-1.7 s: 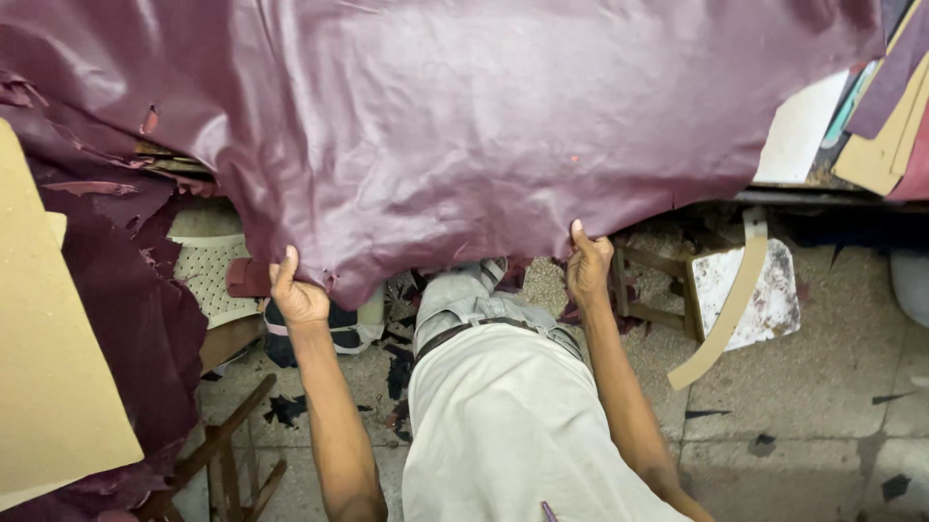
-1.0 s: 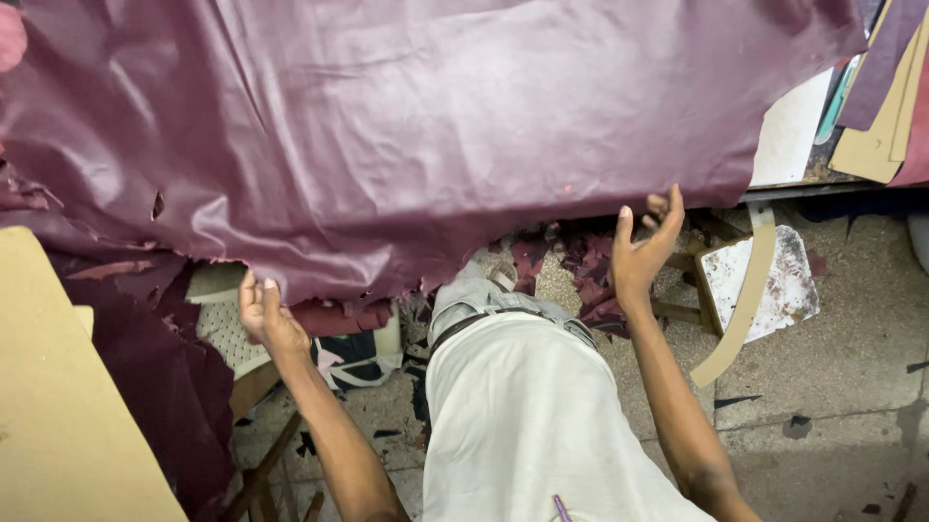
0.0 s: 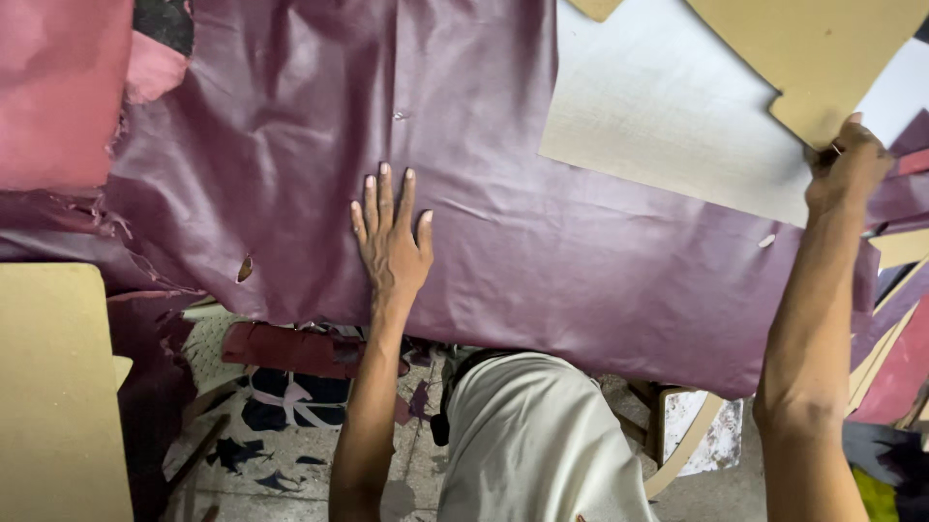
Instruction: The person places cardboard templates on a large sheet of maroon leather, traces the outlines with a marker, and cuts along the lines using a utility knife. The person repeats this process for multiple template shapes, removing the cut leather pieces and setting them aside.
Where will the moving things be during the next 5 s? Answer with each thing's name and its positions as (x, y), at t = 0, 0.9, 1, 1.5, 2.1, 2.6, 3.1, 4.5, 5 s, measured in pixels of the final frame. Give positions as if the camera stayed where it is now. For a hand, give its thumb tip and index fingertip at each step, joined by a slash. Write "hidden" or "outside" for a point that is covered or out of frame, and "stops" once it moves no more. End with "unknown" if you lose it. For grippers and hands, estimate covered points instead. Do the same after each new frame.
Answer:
sleeve-shaped cardboard template: (813, 51) (811, 189) (727, 230) (608, 270) (592, 278) (590, 286) (592, 277) hidden (598, 252)
left hand: (428, 215)/(408, 174) (446, 288)/(410, 242) (449, 299)/(412, 245) (430, 324)/(392, 253) (425, 323)/(401, 255) (426, 328)/(404, 257) (414, 324)/(391, 260) (414, 294)/(385, 253) (378, 308)/(379, 273)
right hand: (850, 105)/(848, 107) outside (902, 424)/(896, 385) (736, 334)/(730, 324) (702, 427)/(699, 429) (707, 401)/(710, 386) (711, 346)/(718, 347) unknown

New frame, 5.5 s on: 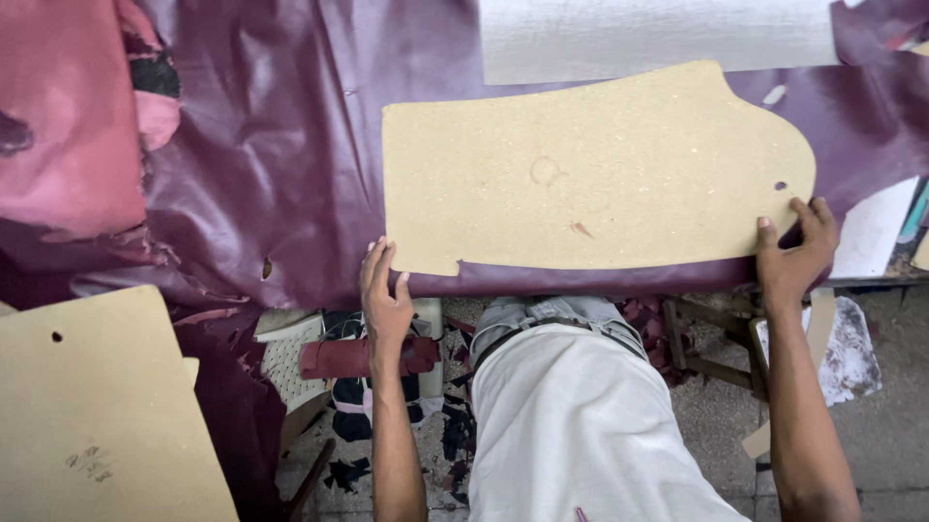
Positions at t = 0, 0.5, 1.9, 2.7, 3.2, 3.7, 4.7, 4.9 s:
sleeve-shaped cardboard template: (595, 177) (580, 184) (577, 182) (590, 188) (614, 184) (583, 181) (549, 180) (547, 179)
left hand: (404, 275)/(391, 243) (396, 272)/(388, 239) (425, 266)/(383, 237) (420, 268)/(380, 238) (538, 300)/(504, 246) (595, 364)/(545, 364) (367, 276)/(345, 268) (383, 276)/(344, 258)
right hand: (768, 225)/(795, 200) (784, 230)/(802, 215) (762, 215)/(784, 212) (760, 232)/(772, 220) (756, 281)/(761, 252) (650, 281)/(650, 229) (724, 184)/(755, 157) (731, 185)/(758, 159)

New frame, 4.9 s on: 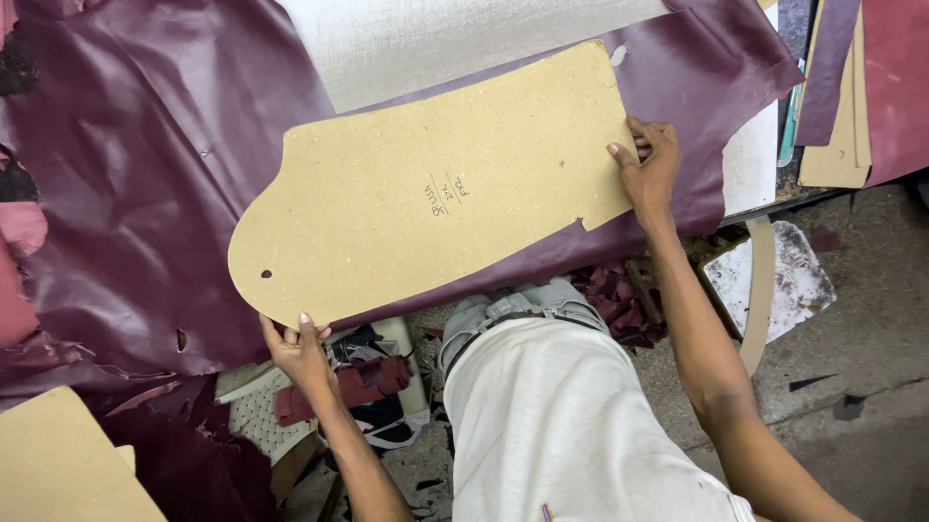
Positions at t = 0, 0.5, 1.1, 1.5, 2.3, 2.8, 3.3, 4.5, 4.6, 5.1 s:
large maroon leather sheet: (225, 174) (225, 174) (225, 174) (225, 174) (227, 243) (243, 301) (373, 321) (231, 145) (244, 140) (252, 145)
sleeve-shaped cardboard template: (436, 186) (435, 191) (497, 186) (468, 175) (437, 191) stops
left hand: (305, 315)/(264, 307) (310, 314)/(257, 306) (458, 353)/(431, 334) (405, 340)/(374, 313) (354, 322)/(377, 293) (396, 393)/(374, 378) (368, 417)/(380, 410) (205, 7)/outside (221, 16)/outside (212, 13)/outside
right hand: (610, 150)/(628, 119) (589, 180)/(620, 130) (598, 180)/(637, 126) (609, 172)/(641, 117) (672, 182)/(732, 171) (641, 231)/(618, 232) (633, 280)/(631, 283) (722, 35)/outside (720, 35)/(750, 11) (767, 16)/(775, 19)

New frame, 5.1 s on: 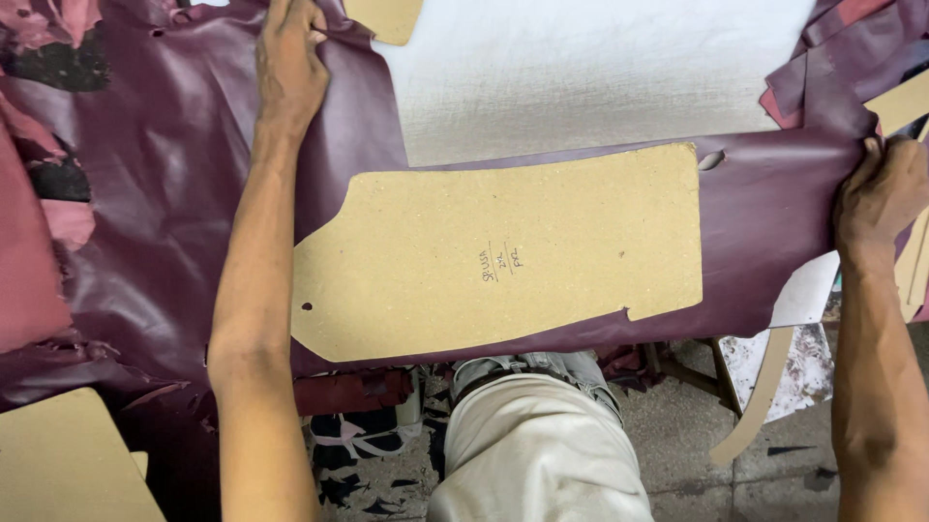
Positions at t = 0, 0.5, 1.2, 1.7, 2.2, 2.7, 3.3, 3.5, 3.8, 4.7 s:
large maroon leather sheet: (319, 174) (345, 169) (279, 188) stops
sleeve-shaped cardboard template: (501, 255) (501, 255) (495, 243) (488, 239) (492, 241) (457, 249) (499, 238) (499, 236) (510, 231) (590, 238)
left hand: (307, 38)/(315, 27) (325, 30)/(335, 18) (347, 324)/(306, 310) (354, 315)/(287, 310) (351, 315)/(269, 301) (351, 316)/(270, 301) (381, 315)/(300, 304) (381, 323)/(312, 308) (353, 321)/(325, 310) (581, 393)/(594, 412)
right hand: (874, 149)/(881, 153) (900, 140)/(904, 153) (681, 313)/(694, 288) (680, 307)/(693, 284) (706, 338)/(711, 318) (620, 429)/(644, 380) (682, 295)/(698, 276) (661, 296)/(698, 267) (633, 289)/(702, 249) (664, 278)/(730, 215)

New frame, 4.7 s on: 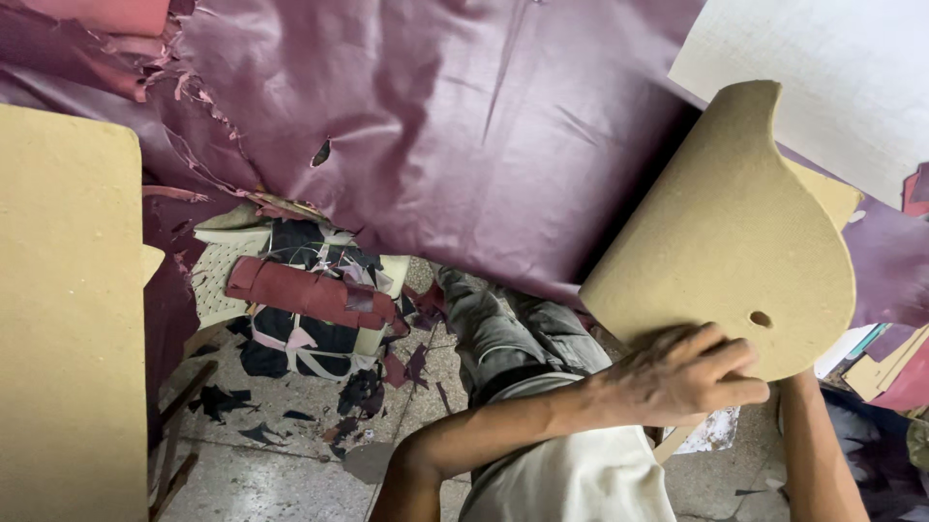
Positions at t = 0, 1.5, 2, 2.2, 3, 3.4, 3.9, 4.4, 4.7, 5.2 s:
large maroon leather sheet: (493, 123) (404, 185) (407, 89) (479, 77) (500, 51) stops
sleeve-shaped cardboard template: (726, 239) (642, 206) stops
teal utility knife: (868, 341) (868, 341) (868, 341) (868, 341) (860, 321) (854, 277) (844, 200) (627, 62) (626, 66) (753, 163)
left hand: (736, 368)/(754, 388) (378, 323)/(388, 329) (360, 303)/(362, 296) (383, 283)/(373, 271) (522, 236)/(468, 151) (530, 239)/(483, 156) (641, 243)/(621, 156) (655, 261)/(639, 173) (654, 272)/(641, 187) (636, 274)/(598, 187)
right hand: (720, 304)/(797, 273) (668, 354)/(643, 332) (643, 377)/(643, 374) (642, 382)/(637, 385) (846, 323)/(862, 314) (835, 292)/(828, 294) (834, 205)/(832, 204) (636, 80)/(634, 54) (638, 98)/(633, 62) (744, 190)/(746, 156)

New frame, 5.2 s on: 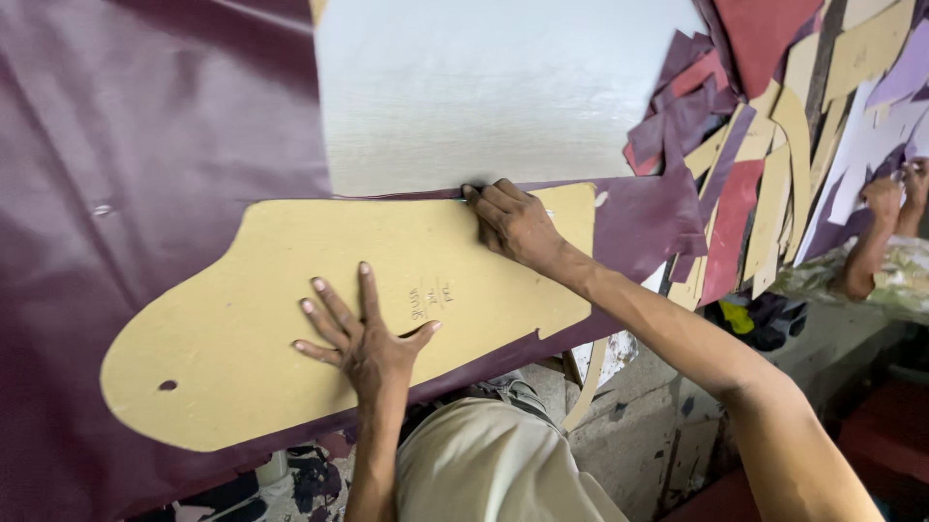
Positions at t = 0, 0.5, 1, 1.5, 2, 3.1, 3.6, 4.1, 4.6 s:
teal utility knife: (473, 202) (619, 178) (600, 226) (594, 312) (606, 339) (597, 298) (635, 331) (598, 330) (585, 257)
thin maroon leather strip: hidden (431, 191) (414, 189) (409, 293) hidden hidden hidden hidden hidden
left hand: (440, 330)/(358, 270) (413, 333)/(311, 269) (424, 198)/(415, 184) (430, 332)/(435, 337) (555, 365)/(562, 346) (600, 318)/(616, 293) (594, 331)/(614, 323) (535, 291)/(529, 229) (548, 313)/(539, 228)
right hand: (484, 219)/(467, 192) (606, 191)/(593, 166) (593, 223)/(583, 211) (593, 307)/(576, 287) (607, 330)/(592, 335) (600, 299)/(600, 305) (639, 312)/(627, 316) (602, 343)/(584, 318) (589, 264)/(567, 256)

